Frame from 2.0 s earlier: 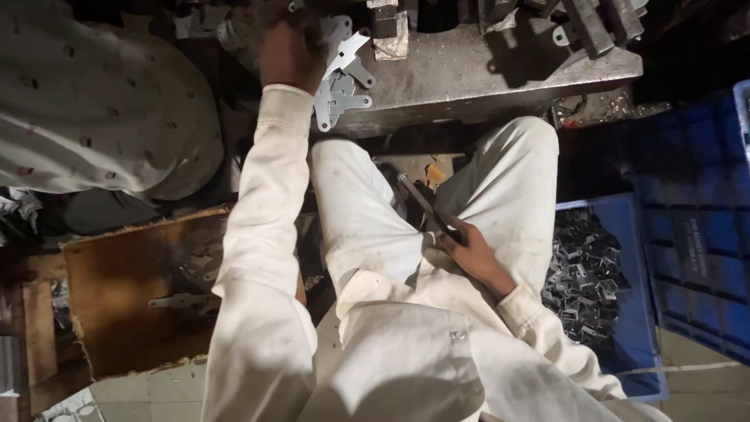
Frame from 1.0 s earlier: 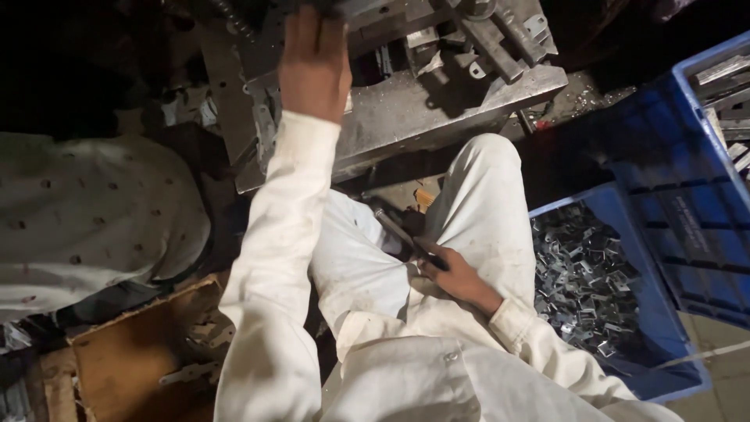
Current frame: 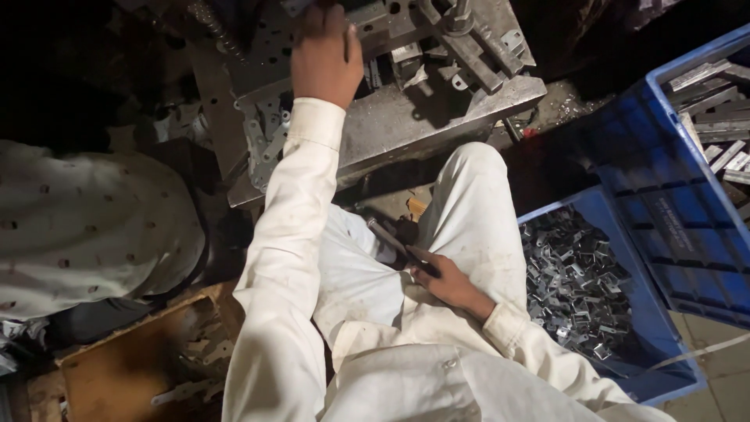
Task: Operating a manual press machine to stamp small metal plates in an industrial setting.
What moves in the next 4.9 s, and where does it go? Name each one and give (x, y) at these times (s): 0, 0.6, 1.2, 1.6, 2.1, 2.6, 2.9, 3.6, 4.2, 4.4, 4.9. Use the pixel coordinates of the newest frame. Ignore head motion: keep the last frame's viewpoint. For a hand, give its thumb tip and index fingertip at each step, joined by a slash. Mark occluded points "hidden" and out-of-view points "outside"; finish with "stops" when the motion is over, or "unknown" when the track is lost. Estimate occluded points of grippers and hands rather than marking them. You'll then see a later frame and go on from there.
long steel bolt tool: (401, 246) (407, 251) (403, 242) (412, 227) (400, 60) (380, 42) (385, 22) (394, 41) (418, 42) (400, 51) (375, 61)
small metal plate: hidden hidden hidden hidden hidden (323, 20) hidden hidden hidden hidden (319, 51)
left hand: (349, 29)/(338, 12) (396, 223)/(379, 203) (377, 227)/(359, 211) (377, 230)/(365, 216) (297, 121)/(338, 92) (282, 86)/(338, 58) (281, 81)/(335, 55) (277, 86)/(312, 76) (283, 85)/(319, 73) (278, 84)/(315, 76) (281, 81)/(314, 67)
right hand: (413, 271)/(408, 248) (413, 275)/(411, 250) (420, 272)/(420, 258) (432, 269)/(436, 247) (433, 116)/(423, 89) (426, 86)/(404, 47) (403, 54)/(388, 17) (433, 86)/(409, 36) (428, 62)/(425, 24) (438, 89)/(415, 52) (413, 92)/(385, 58)

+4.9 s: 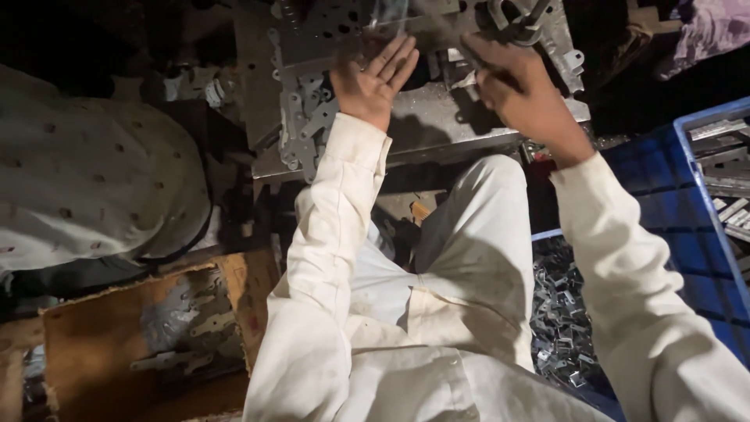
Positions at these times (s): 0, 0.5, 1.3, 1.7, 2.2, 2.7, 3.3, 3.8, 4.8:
long steel bolt tool: (454, 38) (427, 231) (440, 270) (410, 243) (411, 245) (412, 243) (413, 235) (412, 237) (418, 225)
small metal plate: (387, 16) (359, 101) (469, 224) hidden hidden hidden hidden hidden hidden
small metal plate: (316, 121) (316, 121) (316, 121) (316, 121) (316, 121) (331, 108) hidden hidden hidden
left hand: (339, 40)/(374, 34) (386, 95)/(380, 95) (553, 240)/(493, 205) (678, 322)/(683, 256) (381, 130)/(371, 111) (329, 116)/(318, 95) (378, 6)/outside (402, 4)/outside (390, 219)/(375, 201)
right hand: (485, 77)/(465, 35) (444, 265)/(440, 246) (431, 276)/(422, 261) (430, 280)/(422, 259) (424, 273)/(422, 254) (424, 270)/(423, 251) (425, 266)/(422, 248) (424, 265)/(424, 244) (426, 262)/(424, 257)

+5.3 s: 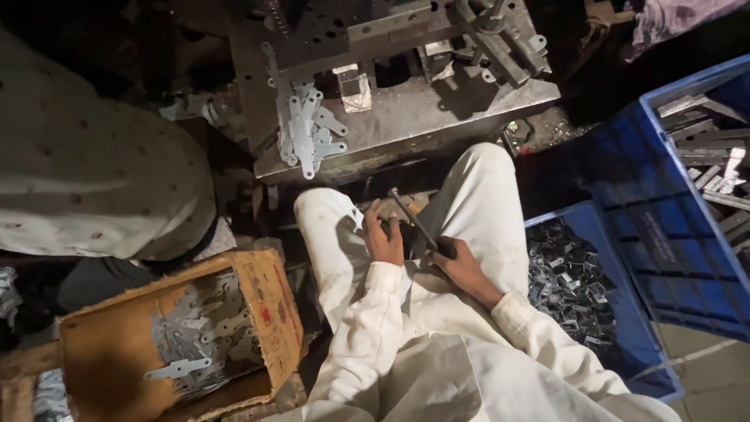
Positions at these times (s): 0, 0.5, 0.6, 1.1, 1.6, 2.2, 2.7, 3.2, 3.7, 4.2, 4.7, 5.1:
long steel bolt tool: (414, 220) (425, 203) (439, 181) (441, 17) (444, 26) (438, 118) (431, 207) (425, 209) (420, 211) (418, 214) (420, 216) (433, 223)
small metal plate: hidden hidden hidden hidden (377, 3) (350, 73) (576, 167) hidden hidden hidden hidden hidden
small metal plate: (302, 141) (302, 141) (302, 141) (302, 141) (302, 141) (302, 141) (302, 141) (303, 147) (303, 153) (298, 142) (297, 154) (342, 121)
left hand: (393, 216)/(377, 200) (380, 209)/(375, 194) (373, 193)/(371, 175) (325, 45)/(376, 34) (323, 49)/(372, 38) (326, 58)/(355, 54) (577, 147)/(581, 150) (503, 183)/(495, 159) (306, 155)/(290, 152) (317, 163)/(290, 161) (320, 143)/(311, 143) (371, 21)/(372, 9)
right hand: (430, 253)/(428, 249) (445, 239)/(440, 238) (457, 222)/(451, 220) (457, 47)/(449, 8) (467, 66)/(453, 33) (462, 165)/(458, 143) (453, 252)/(450, 228) (436, 252)/(434, 229) (432, 235)/(431, 225) (428, 240)/(427, 231) (431, 238)/(430, 229) (431, 238)/(434, 234)

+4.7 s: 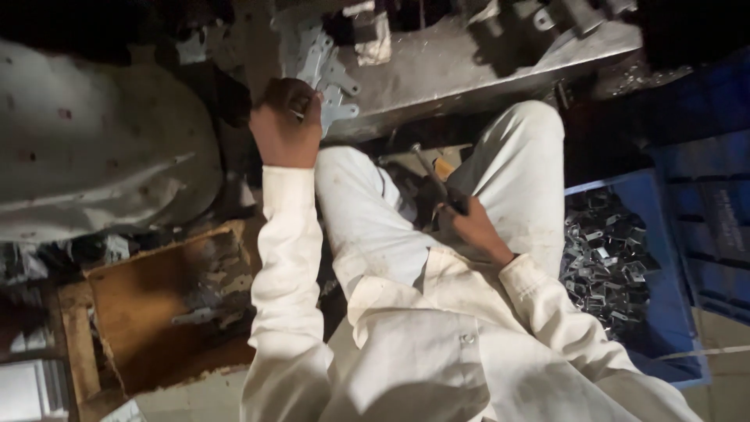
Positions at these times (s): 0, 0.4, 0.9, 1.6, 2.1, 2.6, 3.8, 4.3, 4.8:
long steel bolt tool: (436, 178) (449, 187) (438, 179) (437, 178) (438, 174) (442, 168) (432, 173) (436, 174) (467, 139)
small metal plate: (305, 103) (353, 67) (421, 17) (431, 81) hidden hidden hidden hidden hidden
left hand: (318, 97)/(307, 96) outside (410, 6)/(405, 14) (427, 104)/(434, 79) (409, 42)/(415, 28) outside (428, 187)/(412, 167) (427, 185)/(411, 163) (388, 150)/(388, 130)
right hand: (444, 204)/(446, 194) (444, 204)/(449, 199) (440, 203)/(446, 190) (441, 201)/(443, 189) (441, 198)/(447, 185) (442, 194)/(444, 182) (440, 203)/(444, 186) (444, 210)/(441, 191) (483, 191)/(485, 170)

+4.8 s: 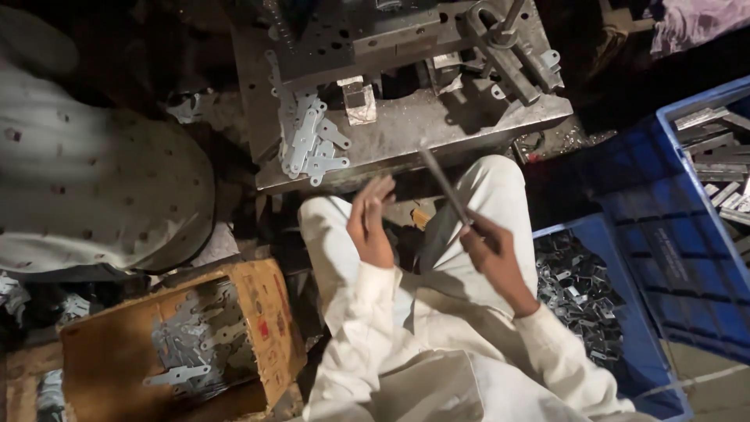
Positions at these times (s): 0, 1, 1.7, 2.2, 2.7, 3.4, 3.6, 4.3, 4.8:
long steel bolt tool: (445, 188) (469, 43) (440, 174) (429, 226) (420, 231) stops
small metal plate: hidden (403, 23) (511, 146) hidden hidden hidden hidden hidden hidden
small metal plate: (326, 164) (326, 164) (326, 164) (326, 164) (326, 164) (334, 155) (360, 147) hidden hidden
left hand: (376, 198)/(375, 180) (347, 46)/(387, 37) (537, 137)/(537, 128) (592, 231)/(590, 207) (329, 181)/(317, 158) (328, 172)/(324, 164) (350, 163)/(346, 157) unknown
right hand: (464, 234)/(463, 214) (502, 95)/(487, 59) (458, 258)/(444, 237) (443, 259)/(433, 243) (433, 256)/(426, 234) (433, 259)/(427, 237) (433, 259)/(426, 235) stops

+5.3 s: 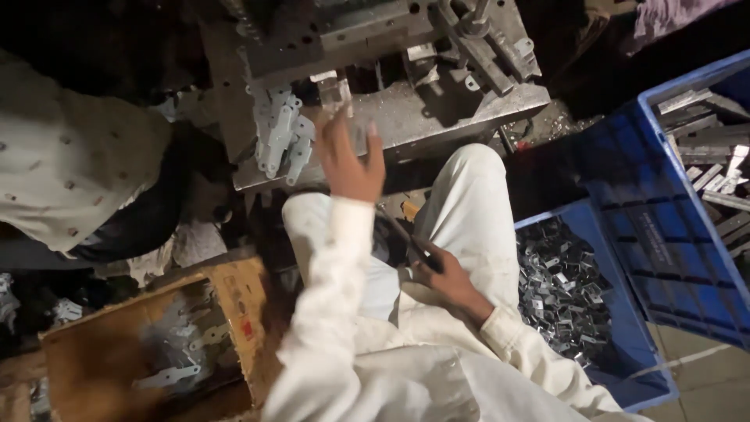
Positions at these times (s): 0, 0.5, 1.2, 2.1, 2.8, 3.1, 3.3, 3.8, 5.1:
long steel bolt tool: (408, 238) (403, 242) (407, 232) (403, 17) (389, 52) (407, 162) (413, 236) (394, 246) (395, 253)
small metal plate: hidden hidden hidden outside (339, 28) (341, 82) (371, 105) hidden hidden
small metal plate: (300, 152) (300, 152) (300, 152) (300, 152) (300, 152) (300, 152) (300, 152) (300, 152) (292, 172)
left hand: (375, 126)/(350, 101) (381, 226)/(370, 209) (374, 225)/(363, 209) (282, 64)/(347, 39) (288, 65)/(314, 54) (296, 70)/(323, 62) (347, 93)/(365, 82) (607, 252)/(594, 201) (281, 194)/(280, 190)
right hand: (416, 267)/(413, 241) (418, 273)/(416, 252) (424, 269)/(423, 250) (432, 48)/(414, 13) (437, 105)/(417, 69) (436, 212)/(428, 182) (422, 263)/(419, 236) (415, 281)/(409, 258) (409, 279)/(404, 253)

